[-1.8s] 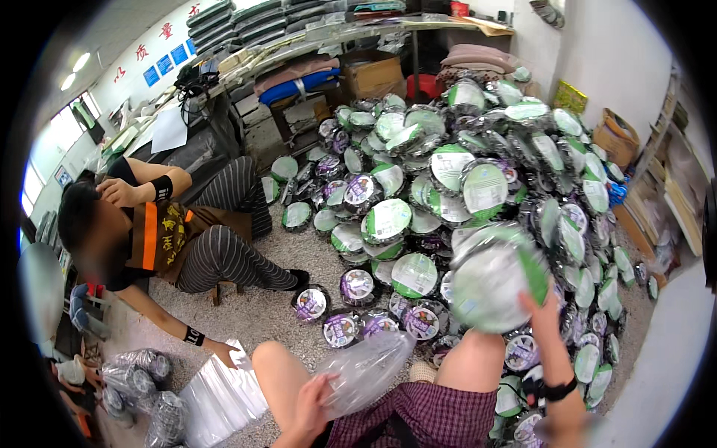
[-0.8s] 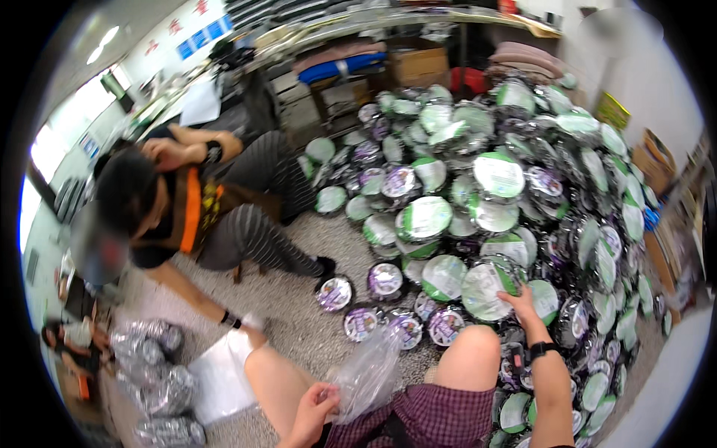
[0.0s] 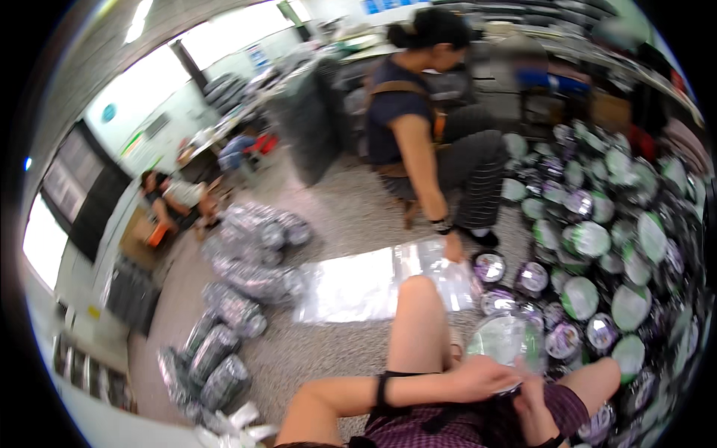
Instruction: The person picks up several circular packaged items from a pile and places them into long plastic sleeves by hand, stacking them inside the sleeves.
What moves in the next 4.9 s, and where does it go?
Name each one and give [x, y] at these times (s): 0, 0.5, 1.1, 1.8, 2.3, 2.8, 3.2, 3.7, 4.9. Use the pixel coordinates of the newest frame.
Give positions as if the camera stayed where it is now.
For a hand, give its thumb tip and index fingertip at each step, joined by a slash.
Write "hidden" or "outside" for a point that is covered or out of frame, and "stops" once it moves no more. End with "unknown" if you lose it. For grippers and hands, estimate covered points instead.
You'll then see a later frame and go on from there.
long clear plastic sleeve: [510, 353] [489, 375] [505, 351] [493, 288] [493, 324] [495, 332] [521, 346] [528, 324] [485, 365]
round green-label seaweed packs: [506, 345] [475, 356] [520, 340] hidden hidden hidden hidden hidden hidden
round green-label seaweed packs: hidden hidden [633, 326] [591, 258] [577, 229] [519, 353] [548, 339] [532, 315] hidden
round green-label seaweed packs: [652, 236] [652, 236] [652, 236] [652, 236] [652, 236] [652, 236] [664, 227] [623, 286] [483, 359]
left hand: [512, 381]/[522, 375] outside [480, 330]/[497, 323] [475, 299]/[475, 288] [472, 325]/[466, 315] [467, 326]/[476, 332] [488, 320]/[490, 322] [492, 279]/[505, 285] [474, 371]/[471, 370]
right hand: [516, 366]/[519, 356] [503, 368]/[505, 346] [594, 361]/[595, 350] [599, 261]/[607, 260] [600, 225]/[609, 220] [531, 375]/[551, 331] [669, 241]/[666, 243] [611, 293]/[611, 272] [633, 272]/[631, 279]

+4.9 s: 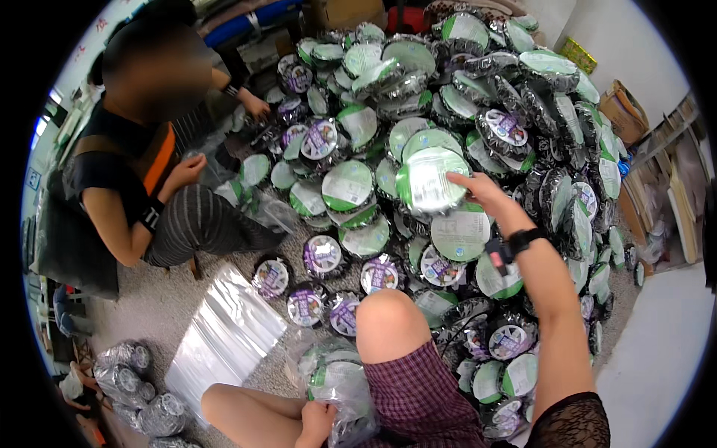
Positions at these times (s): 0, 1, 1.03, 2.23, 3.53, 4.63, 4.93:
long clear plastic sleeve: [339, 390] [345, 384] [346, 390] outside [364, 426] outside outside
round green-label seaweed packs: [432, 180] [347, 378] [349, 384] hidden hidden hidden hidden
round green-label seaweed packs: hidden [436, 149] [436, 151] [340, 444] [346, 427] [342, 439] hidden
round green-label seaweed packs: hidden hidden hidden hidden [469, 293] [497, 301] outside
left hand: [332, 404]/[331, 403] [314, 385]/[316, 384] [314, 383]/[318, 386] outside [331, 423]/[339, 407] [275, 413]/[300, 399] outside
right hand: [453, 183]/[457, 185] [453, 159]/[454, 159] [453, 159]/[455, 159] [381, 447]/[385, 422] [484, 315]/[492, 285] [519, 348]/[491, 341] outside

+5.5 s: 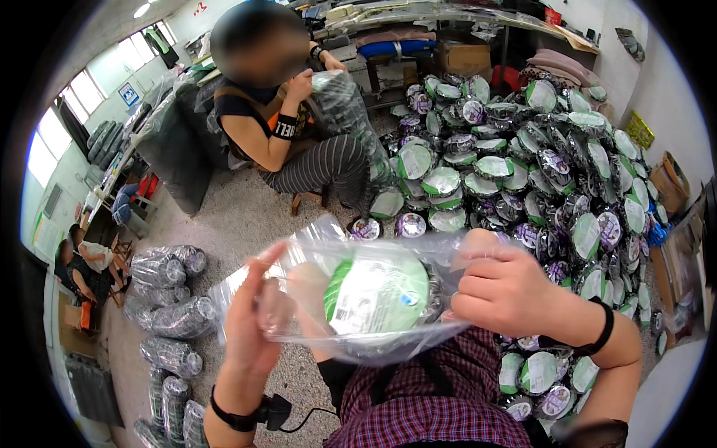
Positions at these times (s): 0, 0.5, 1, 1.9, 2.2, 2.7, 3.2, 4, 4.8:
long clear plastic sleeve: [364, 300] [416, 287] [397, 274] [372, 272] [370, 277] [374, 294] [364, 287] [342, 353] [354, 277]
round green-label seaweed packs: [379, 296] [397, 299] [394, 294] [354, 293] [357, 302] [368, 314] [356, 310] hidden hidden
round purple-label seaweed packs: hidden [552, 231] [485, 257] [439, 257] [446, 250] [456, 239] [470, 225] [439, 309] [369, 267]
left hand: [249, 268]/[285, 253] [389, 296]/[389, 300] [387, 285]/[384, 292] [401, 271]/[396, 282] [400, 273]/[395, 284] [388, 286]/[391, 273] [383, 283]/[383, 290] [326, 302]/[345, 264] [378, 290]/[399, 272]
right hand: [455, 323]/[468, 306] [431, 371]/[428, 354] [501, 253]/[507, 265] [449, 251]/[453, 250] [453, 260]/[455, 245] [450, 276]/[453, 276] [486, 214]/[481, 216] [466, 301]/[431, 272] [437, 274]/[425, 269]

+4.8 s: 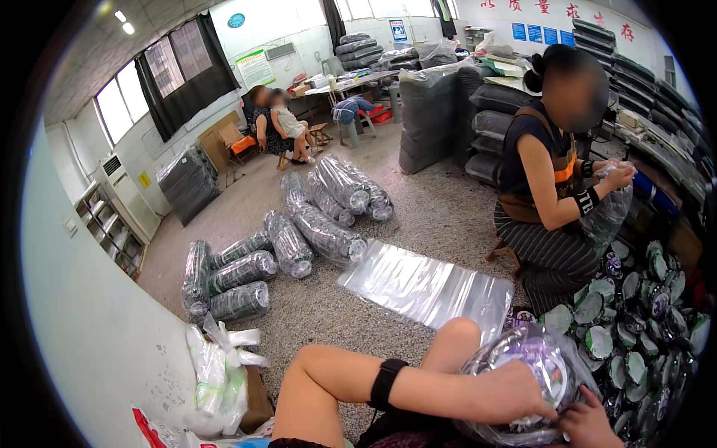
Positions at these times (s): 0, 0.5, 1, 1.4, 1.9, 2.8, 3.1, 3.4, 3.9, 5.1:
long clear plastic sleeve: [527, 383] [543, 439] [534, 426] [543, 385] [510, 410] [507, 401] [499, 389] [510, 372] [532, 382] [505, 381]
round purple-label seaweed packs: [532, 379] [532, 434] [531, 432] [534, 395] [514, 419] [507, 401] [502, 389] [513, 377] hidden [502, 397]
left hand: [536, 411]/[557, 412] [539, 386]/[573, 370] outside/[535, 439] [518, 421]/[524, 412] [463, 399]/[479, 359] [526, 433]/[551, 415] [531, 422]/[541, 418] [527, 384]/[532, 384] [518, 394]/[525, 382] [519, 378]/[528, 364]
right hand: [561, 428]/[560, 418] outside outside [560, 418]/[573, 385] [597, 391]/[577, 391] [539, 397]/[539, 383] [536, 400]/[534, 378] [522, 422]/[530, 405] [536, 387]/[540, 378] [517, 389]/[532, 355]

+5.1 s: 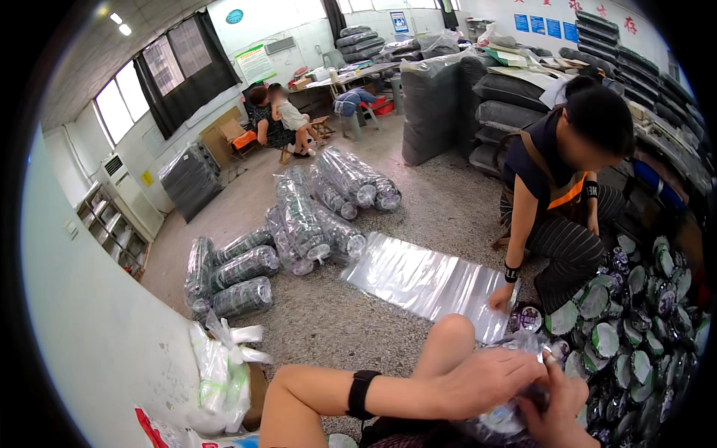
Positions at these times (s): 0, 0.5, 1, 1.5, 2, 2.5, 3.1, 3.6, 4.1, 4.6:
long clear plastic sleeve: [510, 392] [520, 401] [545, 426] [587, 372] [555, 347] [476, 362] [443, 361] [351, 290] [224, 267] [224, 267]
long clear plastic sleeve: hidden hidden hidden hidden hidden [429, 273] [429, 273] [429, 273] [429, 273] [450, 264]
left hand: [525, 390]/[535, 375] [490, 410]/[489, 400] [489, 374]/[473, 360] [557, 375]/[551, 338] [513, 344]/[491, 313] [416, 339]/[400, 308] [388, 322]/[406, 319] [297, 292]/[312, 285] [407, 344]/[404, 346] [469, 322]/[466, 318]
right hand: [522, 399]/[539, 364] [529, 396]/[547, 383] unknown

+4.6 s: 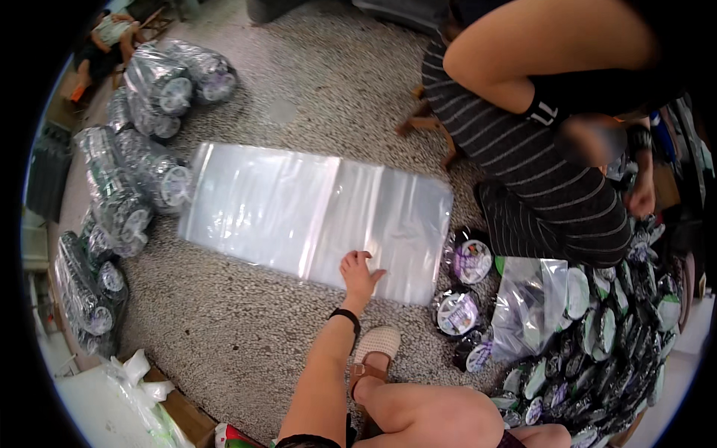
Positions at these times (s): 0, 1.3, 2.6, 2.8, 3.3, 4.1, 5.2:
long clear plastic sleeve: [317, 222] hidden outside [497, 404] outside outside hidden
round green-label seaweed pack: hidden hidden [460, 420] [460, 420] [460, 420] [436, 414] outside
left hand: [375, 264]/[370, 260] outside outside outside [407, 447]/[424, 429] [420, 439]/[424, 426] outside
right hand: outside/[398, 432] outside outside outside outside [445, 416]/[462, 396] outside

